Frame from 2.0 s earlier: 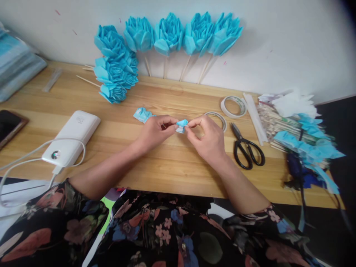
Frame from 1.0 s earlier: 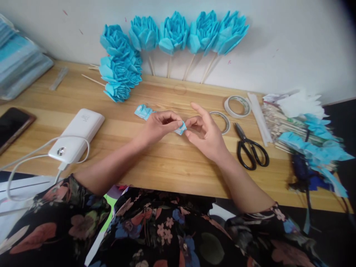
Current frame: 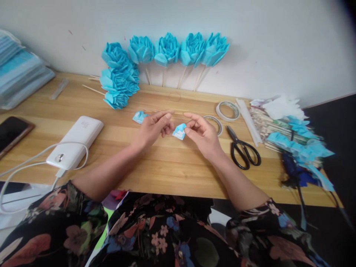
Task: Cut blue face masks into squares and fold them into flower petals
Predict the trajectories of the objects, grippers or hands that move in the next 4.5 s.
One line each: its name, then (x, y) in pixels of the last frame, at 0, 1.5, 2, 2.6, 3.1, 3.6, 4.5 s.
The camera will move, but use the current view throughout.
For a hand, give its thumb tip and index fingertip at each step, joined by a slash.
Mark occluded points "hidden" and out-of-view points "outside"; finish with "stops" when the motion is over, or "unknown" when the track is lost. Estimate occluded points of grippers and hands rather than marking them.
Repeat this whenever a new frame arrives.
folded blue mask petal: (179, 132) (185, 125) (183, 123) (181, 128) (182, 129) (184, 127) (184, 126)
left hand: (175, 116)/(177, 120) (180, 132)/(175, 133) (179, 130)/(175, 132) (179, 129)/(174, 132) (179, 126)/(173, 134) (182, 133)/(176, 137) (179, 126)/(176, 130)
right hand: (184, 129)/(182, 115) (183, 131)/(180, 115) (185, 129)/(184, 112) (184, 132)/(182, 115) (187, 127)/(185, 115) (189, 125)/(189, 113) (188, 125)/(188, 113)

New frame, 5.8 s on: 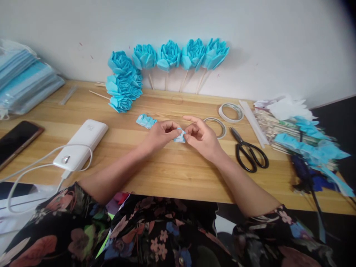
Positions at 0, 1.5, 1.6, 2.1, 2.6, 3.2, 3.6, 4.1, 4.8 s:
right hand: (183, 136)/(182, 118) (188, 131)/(186, 121) (188, 130)/(186, 121) (188, 131)/(185, 122) (194, 127)/(191, 132) (188, 133)/(189, 139) (188, 133)/(187, 137) (188, 133)/(188, 139) (187, 133)/(187, 122)

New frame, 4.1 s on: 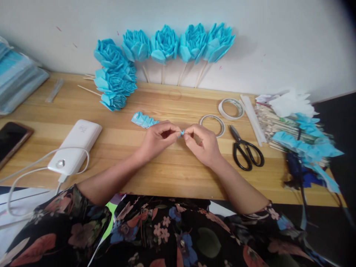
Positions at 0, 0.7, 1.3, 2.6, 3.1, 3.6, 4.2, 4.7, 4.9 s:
left hand: (180, 133)/(179, 137) (181, 132)/(178, 136) (179, 131)/(177, 137) (183, 137)/(177, 139) (183, 137)/(177, 139) (184, 137)/(177, 140) (175, 128)/(174, 132) (180, 132)/(179, 136) (180, 132)/(180, 137)
right hand: (186, 135)/(185, 141) (185, 135)/(184, 124) (182, 137)/(181, 125) (184, 133)/(182, 138) (184, 133)/(182, 137) (184, 134)/(183, 122) (187, 132)/(185, 128) (184, 134)/(185, 139) (185, 134)/(185, 140)

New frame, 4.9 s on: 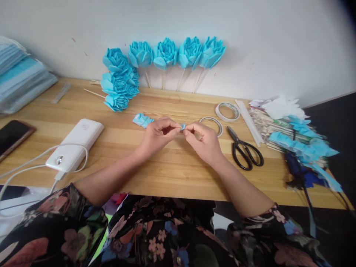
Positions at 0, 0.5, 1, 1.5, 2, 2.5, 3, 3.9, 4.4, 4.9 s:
folded blue mask petal: (183, 127) (183, 128) (182, 128) (182, 129) (176, 126) (182, 128) (182, 125) (180, 129) (180, 129) (178, 120)
left hand: (180, 129)/(180, 134) (181, 130)/(180, 134) (180, 128)/(179, 132) (180, 128)/(178, 132) (171, 118)/(168, 124) (179, 123)/(178, 126) (178, 129)/(174, 132) (180, 132)/(177, 136) (180, 132)/(176, 136) (175, 125)/(172, 129)
right hand: (185, 132)/(185, 137) (185, 132)/(186, 138) (185, 133)/(184, 137) (185, 132)/(185, 138) (184, 139)/(191, 148) (185, 132)/(183, 118) (191, 126)/(189, 121) (185, 130)/(183, 136) (186, 130)/(183, 137) (195, 125)/(190, 130)

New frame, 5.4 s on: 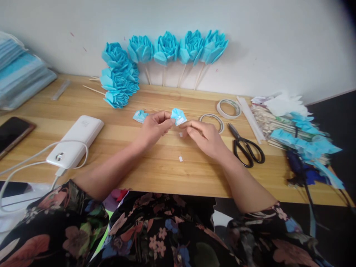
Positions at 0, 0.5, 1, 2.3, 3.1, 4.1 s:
folded blue mask petal: (179, 116) (185, 120) (186, 119) (179, 121) (179, 122) (182, 119)
left hand: (176, 121)/(172, 125) (183, 124)/(178, 130) (182, 128)/(180, 131) stops
right hand: (190, 129)/(184, 134) (189, 126)/(190, 129) (191, 124)/(192, 129) (186, 127)/(184, 132) (186, 129)/(183, 132) (194, 121)/(191, 122)

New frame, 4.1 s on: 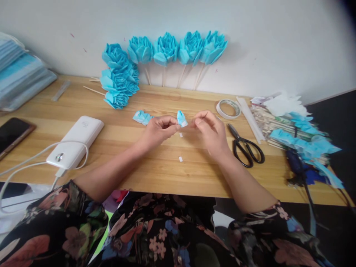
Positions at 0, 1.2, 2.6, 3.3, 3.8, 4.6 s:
white tape backing strip: hidden hidden hidden hidden (177, 121) (184, 156)
left hand: (182, 127)/(178, 131) (178, 127)/(175, 130) (178, 128)/(178, 130) (177, 128)/(177, 132) (173, 122)/(172, 127) (179, 123)/(178, 124)
right hand: (194, 121)/(191, 122) (183, 129)/(188, 133) (185, 129)/(187, 133) (184, 130)/(187, 134) (190, 123)/(193, 127) (189, 124)/(190, 128)

